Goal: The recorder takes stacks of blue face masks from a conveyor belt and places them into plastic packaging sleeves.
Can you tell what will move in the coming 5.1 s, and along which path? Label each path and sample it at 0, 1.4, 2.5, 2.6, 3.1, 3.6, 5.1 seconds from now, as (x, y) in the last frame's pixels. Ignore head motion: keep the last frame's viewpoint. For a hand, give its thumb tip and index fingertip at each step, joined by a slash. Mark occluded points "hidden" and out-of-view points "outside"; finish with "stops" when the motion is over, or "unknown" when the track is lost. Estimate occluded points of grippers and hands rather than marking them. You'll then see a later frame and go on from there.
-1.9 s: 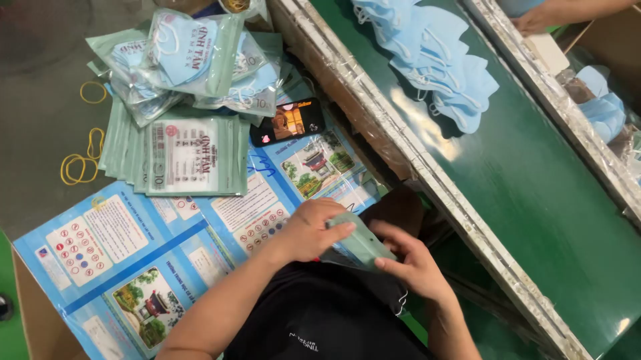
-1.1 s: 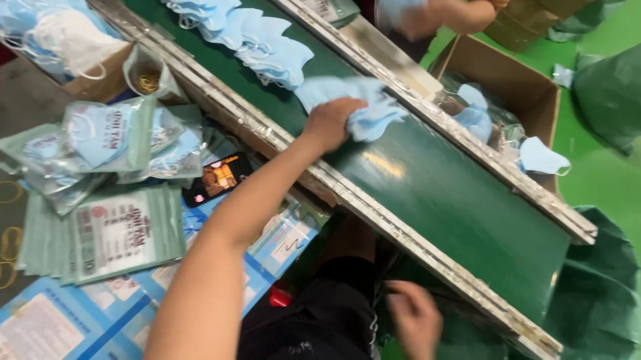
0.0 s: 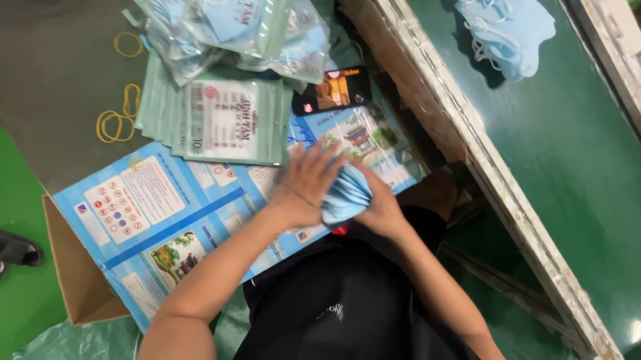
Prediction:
stack of blue face masks: (344, 194) (333, 271) (368, 214) (362, 205) (348, 207) hidden hidden
green and clear plastic sleeve: (235, 121) (229, 121) (327, 182) (319, 172) (344, 203) (367, 242) hidden
bunch of packaged blue masks: (240, 18) (240, 18) (240, 18) (240, 18) (240, 18) (240, 18) (254, 1)
left hand: (335, 215)/(345, 155) (235, 146)/(228, 130) (354, 201)/(338, 146) (348, 198)/(336, 144) (385, 235)/(394, 187) (381, 242)/(368, 219) (270, 49)/(278, 2)
right hand: (342, 212)/(354, 168) (353, 266)/(341, 248) (368, 219)/(380, 201) (370, 227)/(365, 205) (374, 214)/(376, 206) (384, 234)/(388, 229) (633, 295)/outside

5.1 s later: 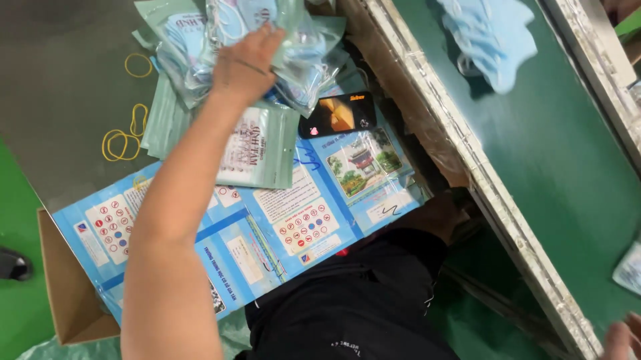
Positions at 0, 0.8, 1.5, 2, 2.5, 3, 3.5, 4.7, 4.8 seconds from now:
bunch of packaged blue masks: (255, 28) (640, 278) (597, 272) (597, 272) (597, 272) (597, 272) (597, 272) hidden hidden
green packs of blue masks: (183, 48) (183, 48) (185, 47) (148, 37) (422, 164) outside outside hidden hidden
green pack of blue masks: (309, 75) (309, 75) (309, 75) (253, 24) (431, 170) outside hidden hidden hidden
stack of blue face masks: hidden hidden (500, 70) (500, 70) (500, 70) (503, 69) (480, 115) (325, 200) (335, 200)
left hand: (269, 73)/(278, 30) (583, 268)/(622, 275) (187, 51)/(133, 53) (161, 67)/(146, 53) (406, 228)/(420, 183) (473, 127)/(513, 61) (460, 120)/(478, 109) (295, 208)/(318, 174) (314, 205)/(340, 165)
right hand: (617, 324)/(637, 319) (335, 282)/(333, 273) (320, 149)/(322, 133) (295, 70)/(289, 32) (414, 217)/(437, 178) outside unknown

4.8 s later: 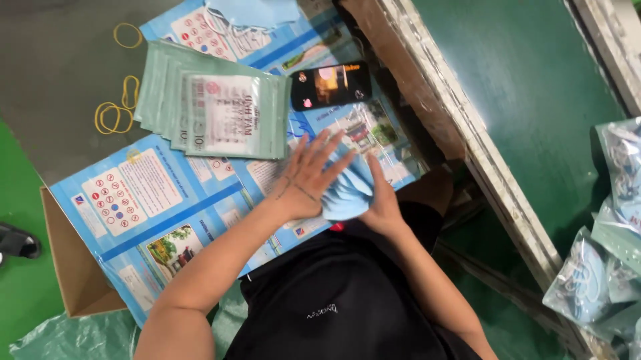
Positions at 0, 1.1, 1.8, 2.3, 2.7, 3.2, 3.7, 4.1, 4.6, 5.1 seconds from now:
stack of blue face masks: (346, 188) (355, 185) (357, 178) (494, 261) (315, 254) (362, 178) (364, 198) (361, 198) hidden hidden
green and clear plastic sleeve: (235, 114) (235, 114) (235, 114) (240, 118) (238, 115) (298, 184) (294, 147) (341, 190) (347, 229) (353, 249)
left hand: (323, 193)/(350, 152) (345, 207)/(351, 137) (343, 184)/(343, 133) (286, 131)/(287, 121) (273, 116)/(263, 100) (320, 194)/(320, 170) (303, 183)/(289, 155) (345, 214)/(342, 164) (345, 228)/(337, 213) (368, 257)/(358, 245)
right hand: (346, 206)/(368, 159) (349, 195)/(362, 156) (362, 196)/(376, 159) (399, 212)/(400, 204) (336, 248)/(333, 237) (345, 194)/(352, 177) (363, 208)/(369, 200) (358, 222)/(358, 204) (377, 254)/(367, 236) (362, 255)/(364, 241)

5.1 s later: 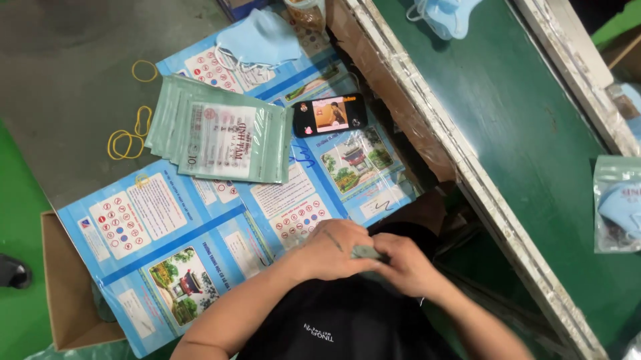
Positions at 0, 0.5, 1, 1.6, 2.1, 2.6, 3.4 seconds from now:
green and clear plastic sleeve: (363, 254) (404, 262) (629, 204) hidden hidden hidden hidden
stack of blue face masks: hidden (490, 59) (493, 88) (454, 139) (312, 209) (336, 203) (312, 282)
left hand: (376, 266)/(365, 255) (394, 261)/(382, 248) (473, 127)/(497, 62) (431, 149)/(452, 132) (294, 235)/(268, 176) (324, 217)/(339, 163) (255, 136)/(247, 118)
right hand: (368, 267)/(370, 254) (438, 271)/(437, 267) (578, 232)/(589, 226) (496, 263)/(508, 218) (342, 211)/(338, 192) (335, 213)/(336, 184) (337, 288)/(325, 273)

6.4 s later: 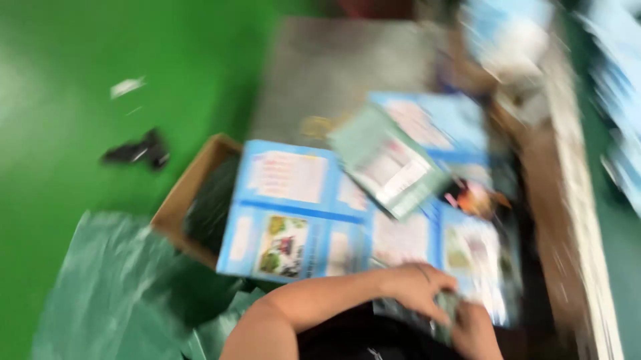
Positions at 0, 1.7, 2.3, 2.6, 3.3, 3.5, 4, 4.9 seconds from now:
green and clear plastic sleeve: (436, 305) outside outside outside outside outside outside hidden
stack of blue face masks: hidden outside (419, 250) (432, 264) (443, 291) (441, 292) (432, 342) (475, 335)
green and clear plastic sleeve: (396, 170) (396, 170) (396, 170) (396, 170) (396, 170) (396, 170) (389, 171) (450, 249)
left hand: (444, 324)/(448, 294) (604, 208)/outside (402, 250)/(407, 233) (421, 281)/(433, 252) (435, 298)/(474, 260) (433, 301)/(464, 260) (401, 199)/(403, 183) (439, 283)/(452, 271)
right hand: (449, 319)/(454, 317) outside (448, 286)/(444, 258) (429, 280)/(434, 262) (430, 295)/(453, 274) (433, 299)/(449, 275) (438, 354)/(442, 338) (479, 324)/(486, 316)

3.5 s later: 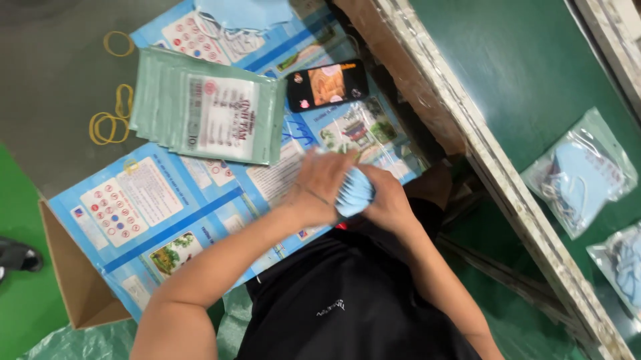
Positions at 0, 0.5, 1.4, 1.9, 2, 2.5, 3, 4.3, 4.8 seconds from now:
stack of blue face masks: (354, 192) (373, 238) (400, 209) (394, 197) (376, 193) (349, 189) (368, 228) (504, 157) hidden
green and clear plastic sleeve: (230, 117) (218, 113) (320, 169) (342, 182) (331, 177) (328, 194) (372, 242) (523, 159) (612, 225)
left hand: (352, 206)/(353, 151) (264, 125)/(253, 107) (343, 193)/(346, 174) (377, 216)/(370, 152) (361, 201)/(345, 141) (364, 225)/(374, 176) (380, 224)/(376, 176) (382, 26)/outside outside
right hand: (353, 201)/(353, 169) (383, 243)/(378, 228) (398, 198)/(400, 185) (396, 199)/(400, 186) (383, 209)/(388, 191) (370, 220)/(372, 198) (382, 230)/(384, 222) (565, 191)/(556, 203) unknown

